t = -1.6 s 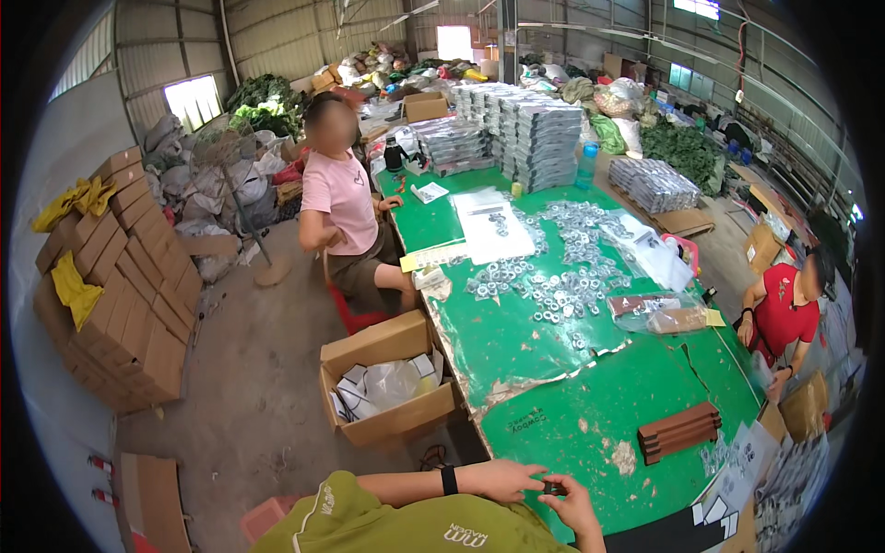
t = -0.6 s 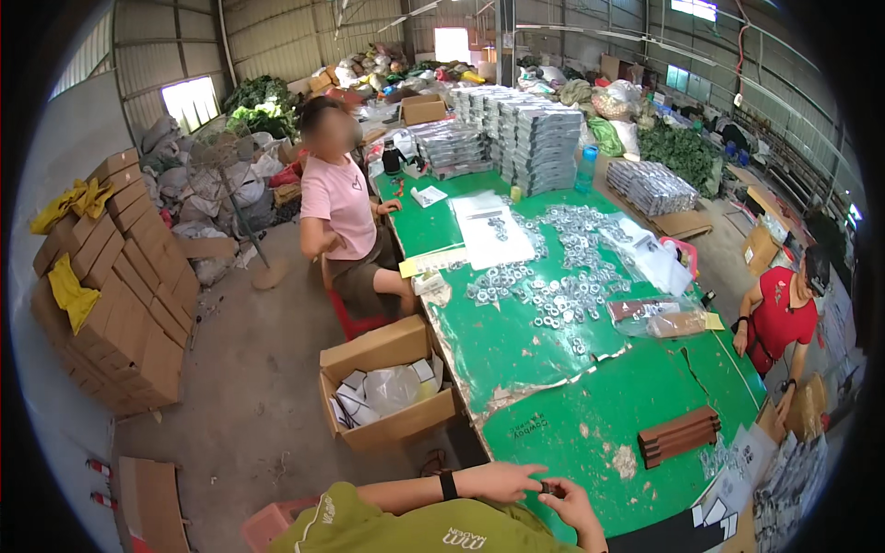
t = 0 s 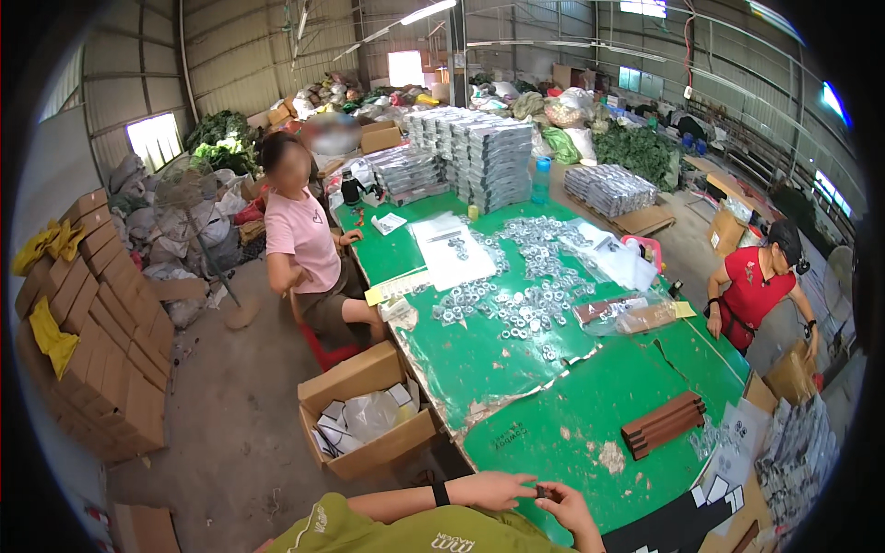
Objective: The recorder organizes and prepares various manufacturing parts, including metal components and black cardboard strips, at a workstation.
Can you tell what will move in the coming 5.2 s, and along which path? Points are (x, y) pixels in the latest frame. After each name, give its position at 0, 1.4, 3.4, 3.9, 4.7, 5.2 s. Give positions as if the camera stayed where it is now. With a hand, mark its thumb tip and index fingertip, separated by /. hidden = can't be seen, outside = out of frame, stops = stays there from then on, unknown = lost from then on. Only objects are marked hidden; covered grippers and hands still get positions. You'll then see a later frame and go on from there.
long black cardboard strip with white labels: (675, 538) (675, 538) (675, 538) (675, 538) (728, 517) (726, 518)
left hand: (512, 505)/(535, 497) (486, 495)/(511, 494) (546, 549)/(566, 542) outside/(578, 552) outside outside
right hand: (536, 502)/(539, 486) (510, 536)/(514, 529) outside outside outside outside

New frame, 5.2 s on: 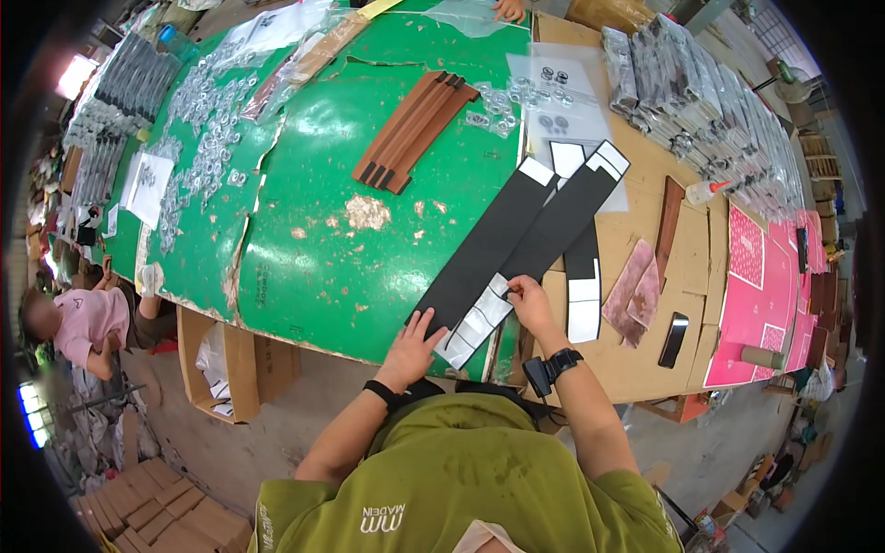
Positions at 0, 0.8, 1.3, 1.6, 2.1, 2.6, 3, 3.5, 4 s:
right hand: (510, 296)/(511, 286) (525, 289)/(532, 278) (524, 290)/(527, 278) (517, 294)/(523, 281) (512, 291)/(519, 277) (509, 291)/(517, 281) (509, 294)/(518, 282) (512, 287)/(518, 279) (517, 286)/(525, 270)

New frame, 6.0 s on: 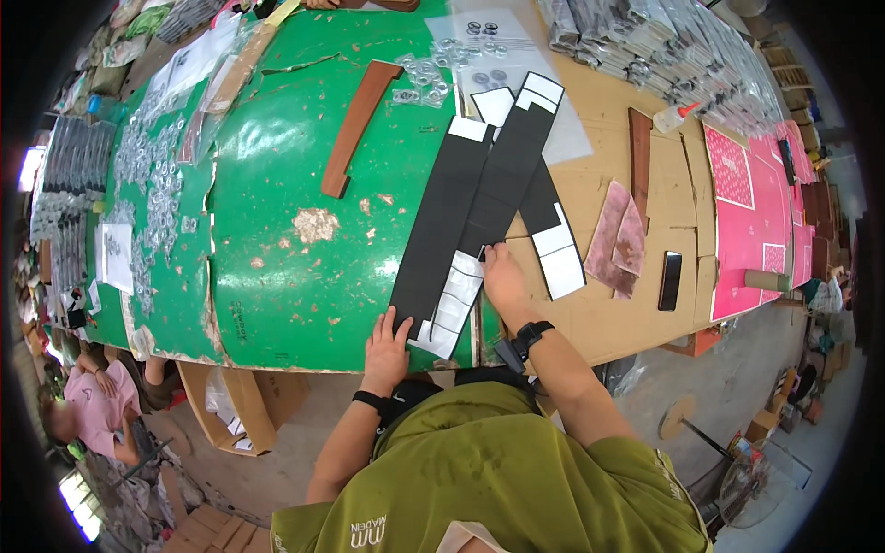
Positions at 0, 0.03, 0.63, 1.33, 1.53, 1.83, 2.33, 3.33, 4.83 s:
black cardboard strip with small white end patch: (437, 225) (437, 226) (435, 225) (435, 226) (436, 226) (436, 225) (437, 224) (454, 226) (464, 249)
black cardboard strip with large white ends: (538, 198) (538, 198) (538, 198) (538, 198) (538, 198) (538, 198) (540, 194) (558, 232) (566, 234)
left hand: (405, 352)/(410, 319) (405, 352)/(410, 319) (404, 350)/(409, 317) (404, 351)/(410, 317) (403, 349)/(409, 315) (401, 349)/(406, 315) (405, 317)/(389, 288) (458, 332)/(430, 285) (442, 342)/(434, 301)
right hand: (485, 262)/(490, 247) (485, 261)/(490, 246) (483, 256)/(489, 253) (485, 257)/(490, 254) (486, 254)/(489, 254) (488, 261)/(488, 257) (539, 266)/(570, 245) (541, 316)/(545, 312) (457, 284)/(455, 276)

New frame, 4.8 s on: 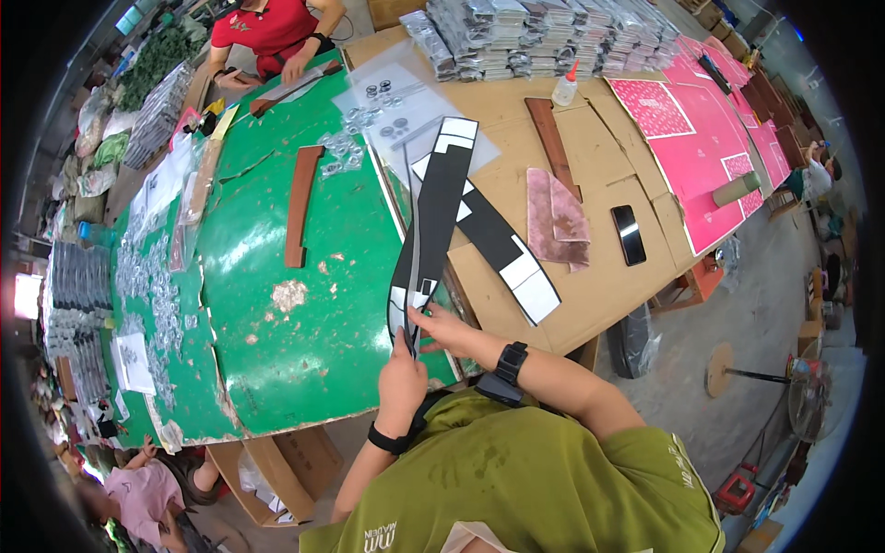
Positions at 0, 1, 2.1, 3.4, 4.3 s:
black cardboard strip with small white end patch: (402, 274) (518, 239) (527, 243) stops
long black cardboard strip with white labels: (434, 232) (505, 217) (521, 217) stops
left hand: (414, 363)/(396, 329) (414, 360)/(417, 341) (361, 362)/(355, 344) (363, 364)/(350, 348) (386, 398)/(370, 387)
right hand: (409, 307)/(417, 306) (529, 267)/(531, 257) (567, 383)/(576, 381) (603, 287)/(632, 269) (603, 245)/(629, 228)

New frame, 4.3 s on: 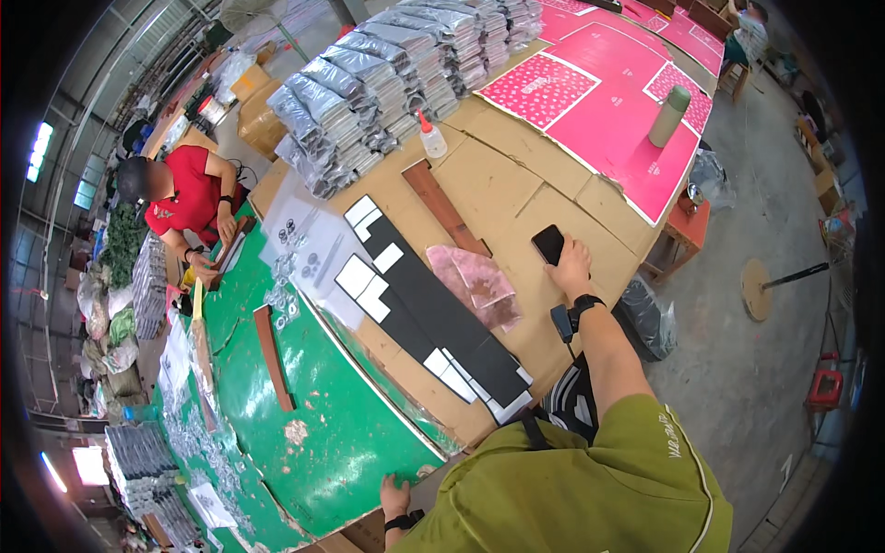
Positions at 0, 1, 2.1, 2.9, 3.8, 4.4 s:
left hand: (407, 483)/(393, 476) (415, 469)/(397, 458) (426, 460)/(400, 455) stops
right hand: (549, 268)/(569, 235) (574, 304)/(603, 277) (576, 310)/(597, 279) stops

